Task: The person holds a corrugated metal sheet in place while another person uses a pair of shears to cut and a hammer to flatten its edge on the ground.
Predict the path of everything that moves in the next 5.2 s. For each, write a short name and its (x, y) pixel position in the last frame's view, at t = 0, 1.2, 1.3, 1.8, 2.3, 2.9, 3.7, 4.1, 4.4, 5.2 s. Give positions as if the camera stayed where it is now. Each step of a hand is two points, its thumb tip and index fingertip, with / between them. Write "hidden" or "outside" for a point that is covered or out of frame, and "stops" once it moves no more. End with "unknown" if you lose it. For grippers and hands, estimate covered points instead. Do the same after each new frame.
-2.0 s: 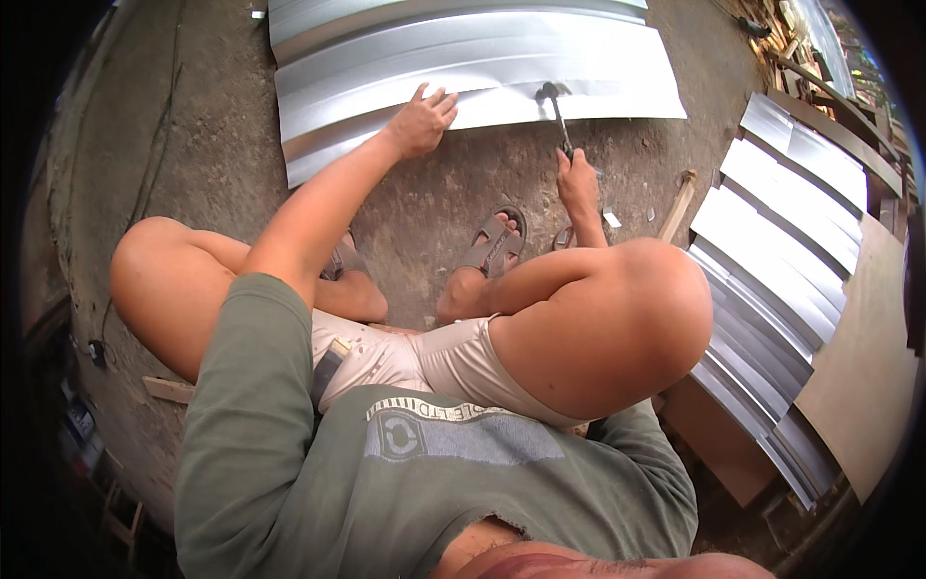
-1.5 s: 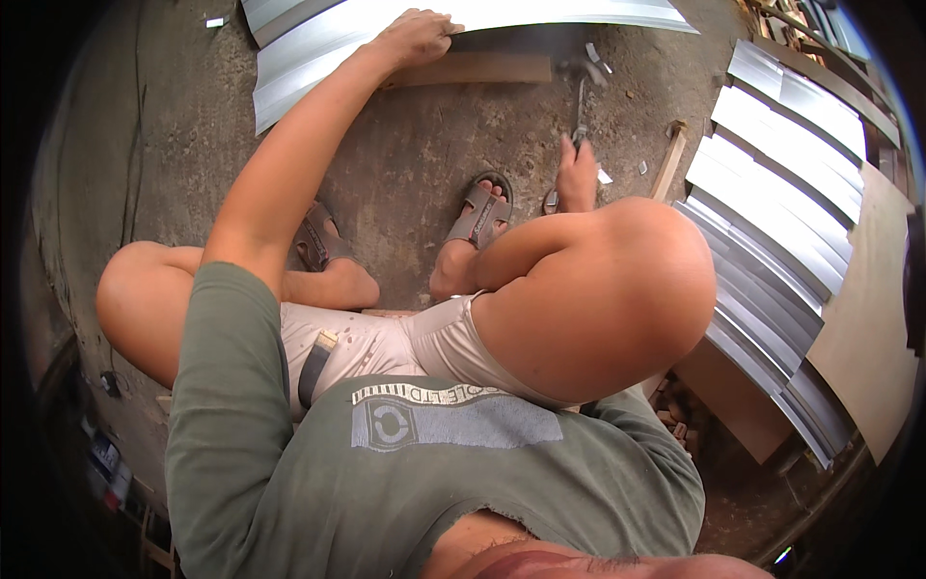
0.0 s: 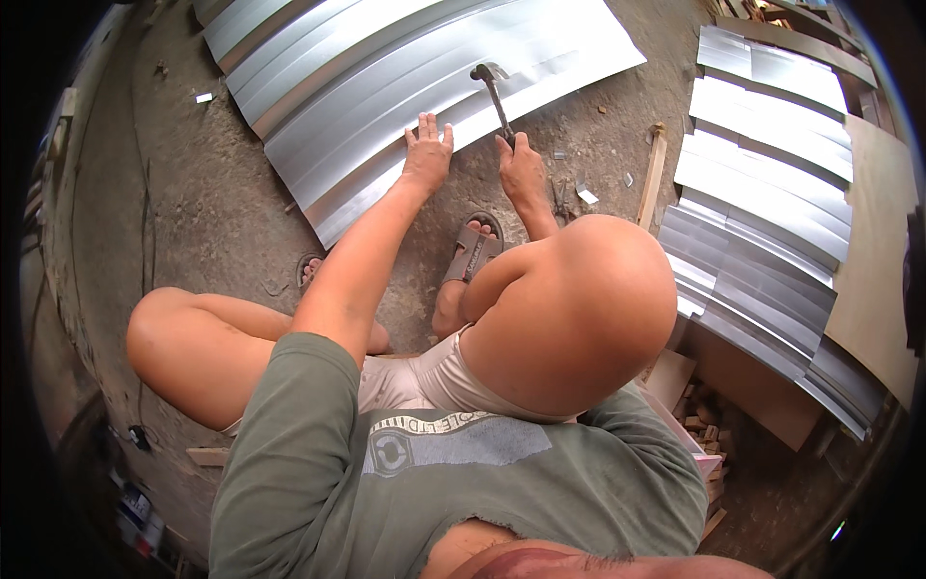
claw hammer: (496, 103) (484, 110) (482, 124) (484, 116) (504, 170) (420, 188) (500, 142) (467, 129) (472, 124) (463, 133)
corrugated metal sheet: (446, 84) (439, 86) (439, 86) (438, 82) (416, 82) (413, 85) (435, 96) (439, 92) stops
right hand: (500, 140)/(514, 148) (489, 148)/(506, 154) (493, 152)/(510, 157) (494, 147)/(512, 153) (495, 226)/(503, 238) (431, 213)/(444, 221) (502, 182)/(514, 186) (478, 153)/(495, 160) (484, 151)/(500, 157) (475, 161)/(492, 164)

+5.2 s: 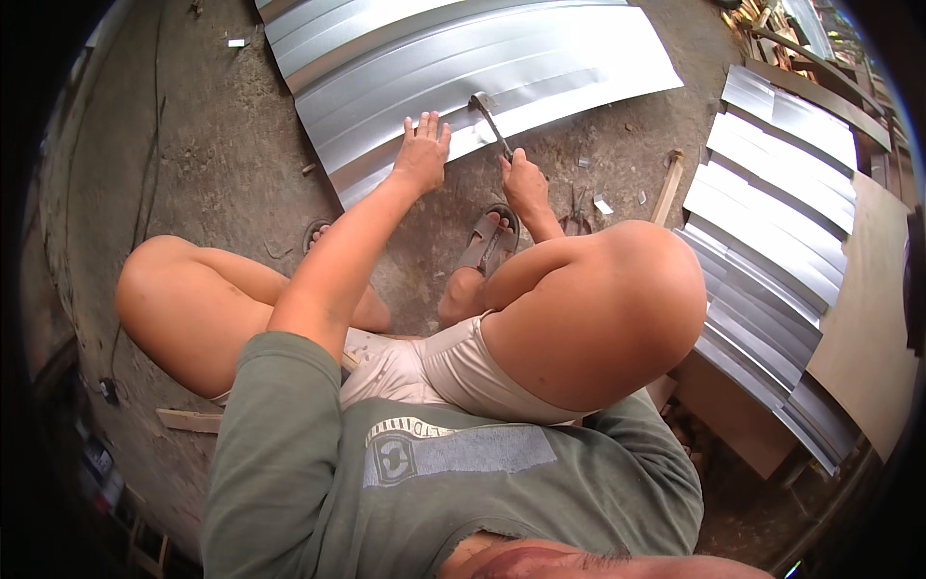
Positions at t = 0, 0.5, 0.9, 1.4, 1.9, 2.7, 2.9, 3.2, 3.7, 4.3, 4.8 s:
claw hammer: (495, 126) (483, 126) (488, 125) (502, 122) (506, 118) (481, 124) (475, 124) (474, 133) (457, 135) (472, 133) (483, 126)
left hand: (431, 160)/(444, 124) (432, 161)/(443, 123) (430, 162)/(441, 124) (427, 163)/(440, 125) (421, 163)/(430, 128) (427, 168)/(433, 131) (423, 168)/(430, 132) (412, 172)/(418, 137) stops
right hand: (502, 154)/(517, 161) (491, 158)/(507, 165) (498, 154)/(514, 162) (508, 150)/(524, 157) (510, 147)/(525, 153) (488, 160)/(505, 166) (483, 161)/(499, 168) (485, 163)/(500, 167) (467, 168)/(485, 172) (485, 161)/(501, 165) (493, 157)/(508, 162)

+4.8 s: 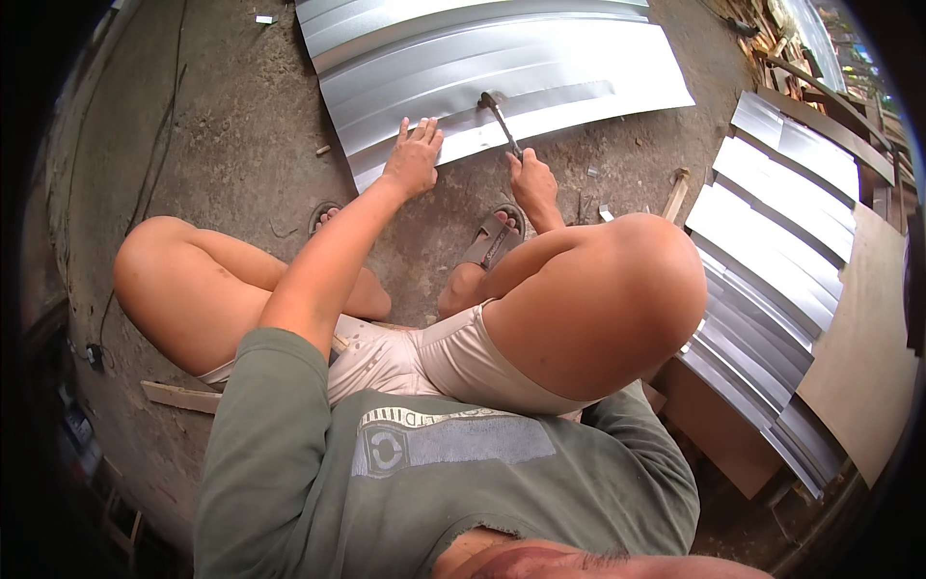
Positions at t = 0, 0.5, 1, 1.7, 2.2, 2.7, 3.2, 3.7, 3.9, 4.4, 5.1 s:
claw hammer: (503, 124) (561, 157) (551, 182) (547, 179) (539, 156) (520, 110) (519, 121) (515, 113) (505, 118) (507, 124) (504, 117)
corrugated metal sheet: (498, 84) (502, 74) (525, 59) (496, 94) (528, 60) stops
left hand: (426, 165)/(438, 129) (446, 149)/(453, 121) (491, 127)/(493, 103) (493, 135)/(494, 123) (463, 148)/(457, 103) (455, 162)/(455, 107) unknown
right hand: (510, 155)/(524, 162) (544, 186)/(548, 198) (539, 209)/(538, 222) (534, 216)/(530, 229) (532, 182)/(534, 198) (519, 141)/(532, 153) (525, 148)/(539, 160) (514, 148)/(531, 159) (510, 151)/(526, 161) stops

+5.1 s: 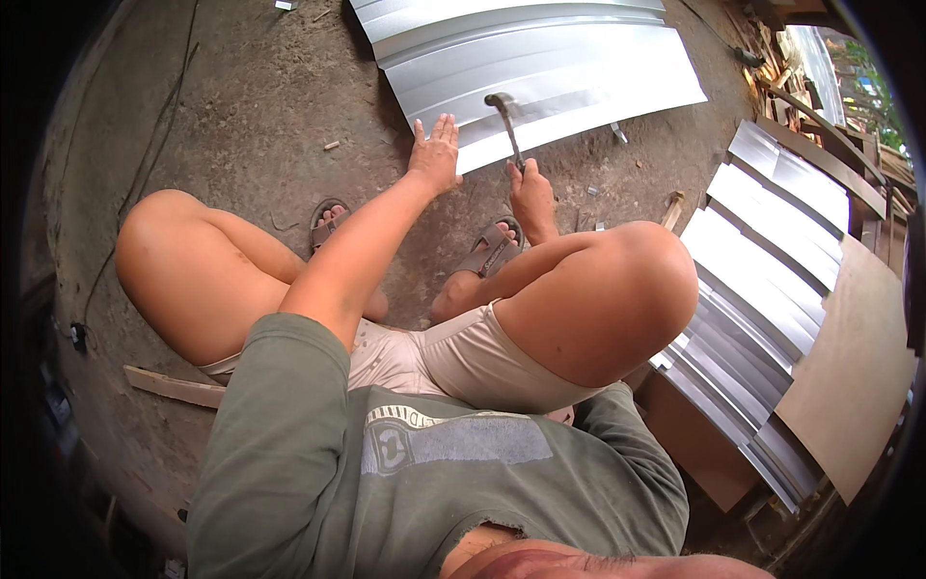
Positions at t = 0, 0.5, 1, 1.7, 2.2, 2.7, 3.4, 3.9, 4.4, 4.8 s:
claw hammer: (511, 132) (495, 139) (505, 134) (482, 150) (487, 145) (481, 140) (505, 137) (483, 151) (478, 153) (476, 146)
left hand: (453, 180)/(452, 127) (453, 179)/(451, 126) (451, 180)/(448, 127) (446, 186)/(446, 130) (444, 182)/(444, 128) (424, 133)/(398, 130) (441, 132)/(425, 144) stops
right hand: (510, 167)/(523, 177) (499, 176)/(513, 183) (508, 167)/(522, 176) (492, 179)/(508, 185) (496, 175)/(510, 181) (492, 174)/(506, 179) (510, 168)/(525, 178) (490, 183)/(504, 186) (487, 179)/(500, 181) (484, 182)/(496, 183)

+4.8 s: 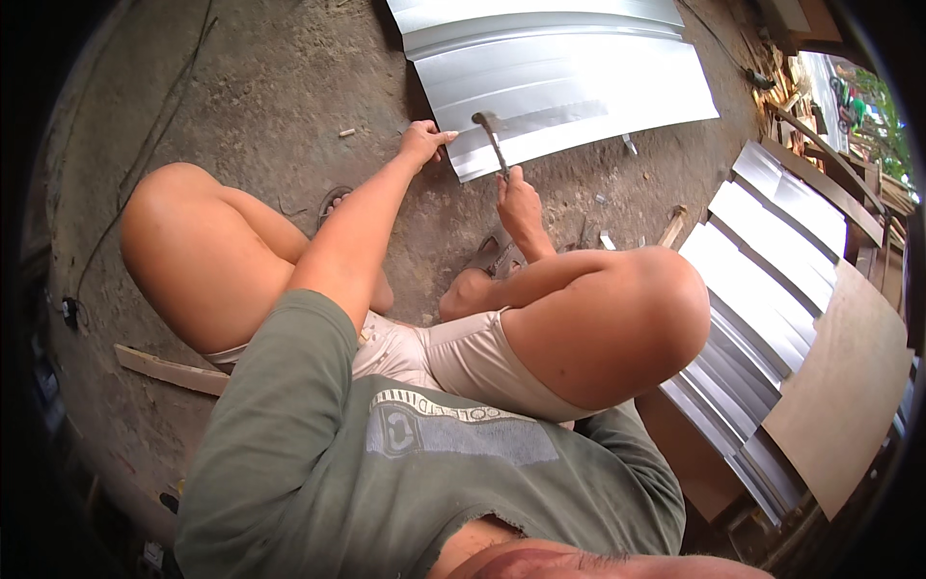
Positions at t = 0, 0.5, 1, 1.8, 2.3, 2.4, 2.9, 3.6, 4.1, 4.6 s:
left hand: (458, 133)/(444, 144) (466, 145)/(458, 162) (466, 147)/(461, 161) (467, 143)/(460, 161) (450, 130)/(447, 154) stops

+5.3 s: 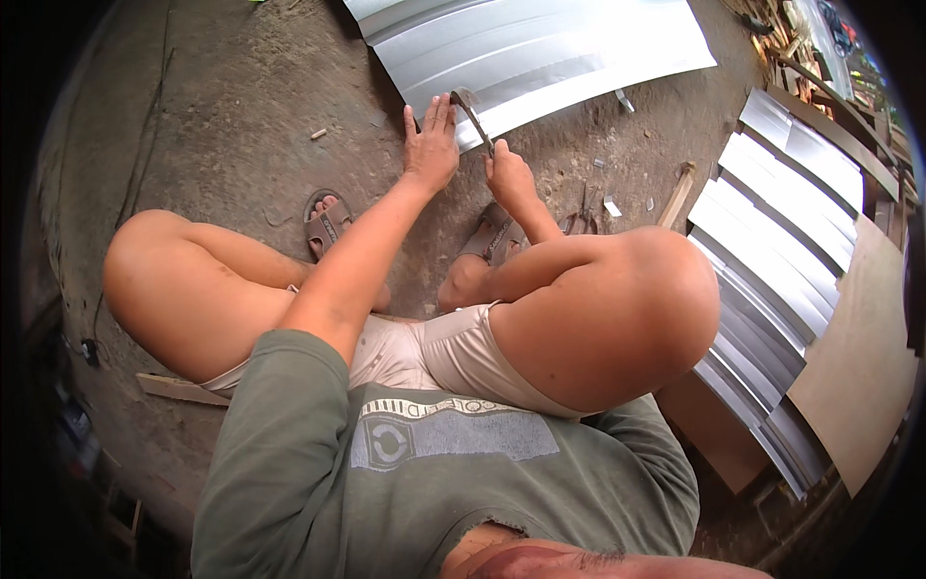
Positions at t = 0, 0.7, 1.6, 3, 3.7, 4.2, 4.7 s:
claw hammer: (477, 124) (493, 109) (489, 115) (519, 97) (520, 103) (527, 93) (499, 113)
left hand: (450, 138)/(447, 105) (464, 156)/(450, 107) (444, 151)/(449, 103) (441, 150)/(449, 104) (444, 142)/(447, 104) (412, 147)/(416, 115) (458, 157)/(459, 97)
right hand: (484, 155)/(498, 157) (499, 140)/(513, 152) (503, 138)/(516, 149) (522, 126)/(532, 139) (527, 124)/(536, 139) (528, 125)/(534, 138) (506, 135)/(516, 149)

